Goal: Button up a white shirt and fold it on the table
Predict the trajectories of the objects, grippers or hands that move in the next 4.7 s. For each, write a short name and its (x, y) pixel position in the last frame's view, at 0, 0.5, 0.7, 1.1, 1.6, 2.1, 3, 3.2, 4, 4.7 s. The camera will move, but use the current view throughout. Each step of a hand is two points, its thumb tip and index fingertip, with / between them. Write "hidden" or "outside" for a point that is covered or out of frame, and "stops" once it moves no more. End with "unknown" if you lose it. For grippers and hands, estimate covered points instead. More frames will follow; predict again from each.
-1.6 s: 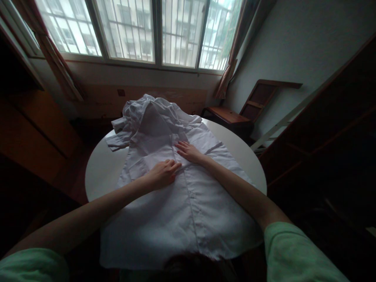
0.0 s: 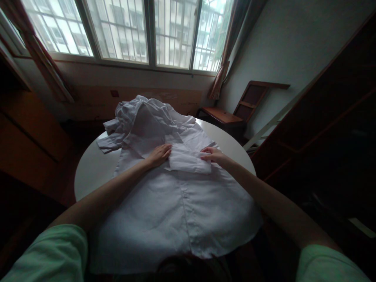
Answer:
white button-up shirt: (173, 179) (174, 178) (174, 179) (173, 179) (173, 180) (174, 179) (176, 180) (176, 181) (176, 185) (188, 184)
left hand: (170, 151)/(172, 147) (163, 142)/(167, 140) (152, 137)/(163, 139) (151, 156)/(156, 151) (147, 160)/(152, 155) (138, 161)/(132, 166) (124, 174)/(117, 168) (119, 192)/(114, 184) (111, 219)/(119, 197) (187, 209)/(195, 187)
right hand: (200, 159)/(201, 153) (194, 141)/(194, 137) (184, 140)/(177, 141) (180, 143)/(182, 138) (216, 152)/(214, 152) (226, 179)/(227, 178) (235, 179)/(241, 174) (240, 188)/(245, 191) (271, 196)/(273, 185) (144, 136)/(156, 141)

